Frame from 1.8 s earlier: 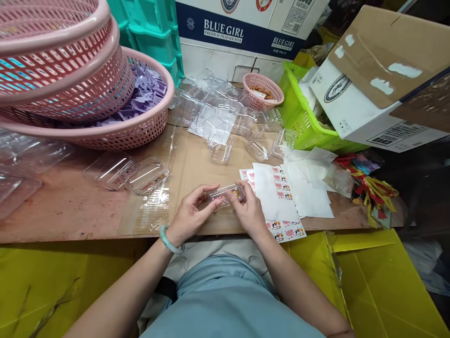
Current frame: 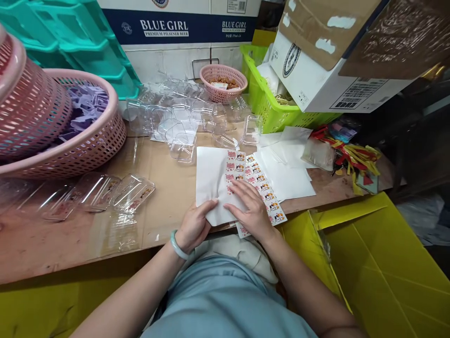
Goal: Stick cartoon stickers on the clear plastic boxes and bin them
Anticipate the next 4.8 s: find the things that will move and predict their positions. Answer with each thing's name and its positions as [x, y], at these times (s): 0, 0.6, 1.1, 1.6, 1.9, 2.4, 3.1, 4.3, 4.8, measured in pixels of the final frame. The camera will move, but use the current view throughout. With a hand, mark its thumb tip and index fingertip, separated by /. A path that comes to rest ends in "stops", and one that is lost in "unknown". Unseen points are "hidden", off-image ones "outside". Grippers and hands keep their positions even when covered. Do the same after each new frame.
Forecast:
clear plastic box: [184, 150] [184, 150] [184, 150] [184, 150] [184, 150] [184, 150] [184, 150] [188, 203] [184, 206]
partly used white sticker sheet: [221, 184] [221, 191] [221, 191] [226, 188] [227, 190] [233, 177] [229, 179] stops
cartoon sticker: hidden hidden hidden hidden [243, 191] [292, 171] [219, 172] [192, 172] [182, 202]
left hand: [220, 199]/[221, 189] [220, 198]/[223, 193] [225, 201]/[229, 197] [232, 201]/[234, 196] [232, 205]/[234, 197] [228, 188]/[217, 174] [193, 173]/[194, 168] [173, 217]/[175, 190] [176, 226]/[177, 194]
right hand: [229, 204]/[229, 187] [235, 201]/[228, 190] [235, 196]/[232, 193] [243, 196]/[240, 189] [245, 193]/[240, 189] [286, 172]/[286, 162] [217, 172]/[219, 174] [188, 210]/[197, 170] [176, 200]/[186, 203]

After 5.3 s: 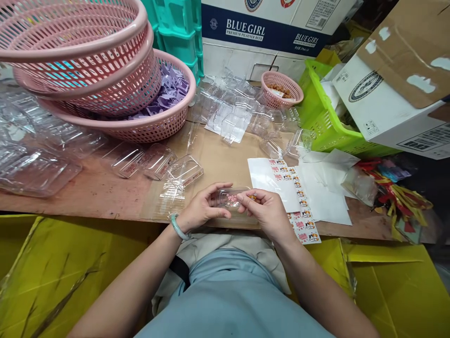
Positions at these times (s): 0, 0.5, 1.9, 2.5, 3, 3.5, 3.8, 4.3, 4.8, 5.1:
clear plastic box: [229, 198] [229, 199] [233, 195] [232, 195] [233, 196] [233, 197] [231, 196] [162, 190] [169, 183] [169, 183]
partly used white sticker sheet: [274, 185] [274, 185] [274, 185] [274, 185] [274, 185] [274, 185] [274, 185] [274, 185] [273, 185] [257, 187]
left hand: [231, 216]/[232, 186] [231, 216]/[232, 186] [232, 195]/[232, 185] [233, 197]/[232, 186] [233, 197]/[231, 187] [232, 199]/[230, 188] [229, 204]/[228, 190] [162, 203]/[158, 186] [224, 209]/[224, 196] [253, 191]/[258, 194]
right hand: [237, 194]/[236, 199] [235, 195]/[235, 201] [237, 197]/[234, 200] [240, 197]/[237, 198] [249, 194]/[249, 198] [242, 193]/[244, 185] [243, 197]/[242, 184] [205, 201]/[193, 190] [285, 214]/[274, 195] [259, 220]/[253, 206]

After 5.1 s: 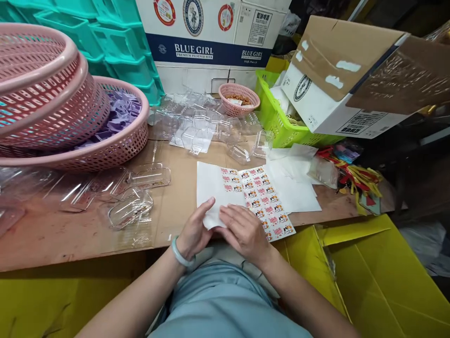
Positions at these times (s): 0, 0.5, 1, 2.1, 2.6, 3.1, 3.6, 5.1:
clear plastic box: [195, 140] [195, 140] [195, 140] [195, 140] [195, 140] [195, 140] [195, 140] [212, 193]
partly used white sticker sheet: [221, 193] [215, 210] [208, 213] [206, 220] [240, 208] [252, 203] stops
cartoon sticker: hidden hidden hidden [218, 202] [315, 173] [257, 177] [211, 181] [240, 176]
left hand: [213, 199]/[222, 201] [205, 225]/[211, 210] [200, 215]/[209, 208] [207, 208]/[211, 201] [234, 202]/[235, 198] [221, 193]/[222, 191] [204, 179]/[203, 177] [202, 201]/[200, 180]
right hand: [224, 226]/[217, 214] [222, 205]/[220, 192] [221, 206]/[218, 200] [217, 206]/[213, 206] [328, 174]/[321, 172] [227, 202]/[220, 193] [221, 193]/[235, 171] [222, 192]/[231, 183]

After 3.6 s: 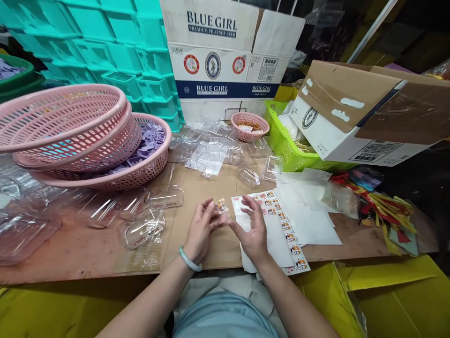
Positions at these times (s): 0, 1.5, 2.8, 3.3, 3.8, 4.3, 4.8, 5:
clear plastic box: [207, 164] [222, 218] [213, 229] [213, 229] [213, 230] [212, 228] [216, 227] [217, 228]
cartoon sticker: [221, 207] [251, 202] [216, 229] [216, 229] [216, 229] [212, 230] [215, 231] [216, 228]
left hand: [216, 205]/[215, 202] [213, 227]/[211, 205] [207, 247]/[210, 217] [207, 247]/[210, 217] [207, 248]/[210, 218] [210, 229]/[212, 218] stops
right hand: [231, 220]/[246, 198] [233, 219]/[241, 209] [211, 229]/[217, 239] [210, 230]/[216, 238] [210, 230]/[217, 240] [213, 227]/[217, 242] [222, 225]/[227, 236] [230, 219]/[240, 223]

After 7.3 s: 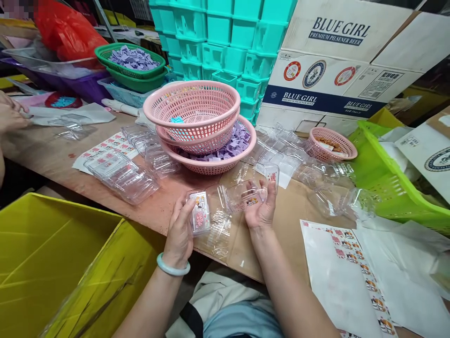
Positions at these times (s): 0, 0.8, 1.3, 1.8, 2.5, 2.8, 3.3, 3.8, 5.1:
clear plastic box: [199, 212] [238, 242] [245, 225] [285, 211] [281, 216] [281, 216] [274, 199] [297, 213] [64, 301]
clear plastic box: [253, 188] [289, 230] [290, 213] [411, 256] [354, 226] [390, 224] [359, 219] [369, 228] hidden
left hand: [191, 199]/[194, 191] [238, 233]/[240, 214] [255, 216]/[258, 210] [307, 213]/[290, 190] [311, 227]/[291, 199] [312, 225]/[293, 200] [286, 190]/[283, 192] [305, 203]/[316, 204] outside/[35, 311]
right hand: [271, 181]/[259, 180] [313, 242]/[296, 204] [307, 205]/[291, 191] outside/[427, 246] [356, 234]/[372, 227] [396, 233]/[406, 232] [358, 230]/[385, 218] [359, 233]/[376, 228] unknown

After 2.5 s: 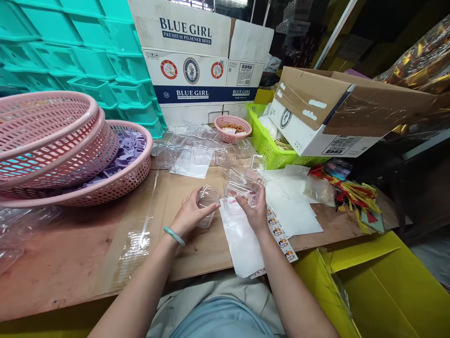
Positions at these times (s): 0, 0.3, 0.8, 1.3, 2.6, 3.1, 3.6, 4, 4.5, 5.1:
clear plastic box: [207, 205] [206, 205] [194, 194] [207, 199] outside hidden hidden hidden hidden hidden
clear plastic box: [243, 188] [264, 175] [249, 180] [243, 186] hidden hidden hidden hidden hidden hidden
partly used white sticker sheet: [246, 235] [246, 235] [246, 235] [246, 235] [246, 235] [246, 235] [246, 235] [246, 235] [247, 231] [233, 235]
left hand: [218, 204]/[204, 187] [217, 203]/[206, 187] [185, 183]/[191, 185] [192, 189]/[208, 185] outside outside outside outside [241, 309]/[237, 285] [229, 235]/[225, 226]
right hand: [242, 194]/[254, 183] [265, 180]/[275, 176] [250, 189]/[262, 172] [236, 194]/[250, 183] unknown

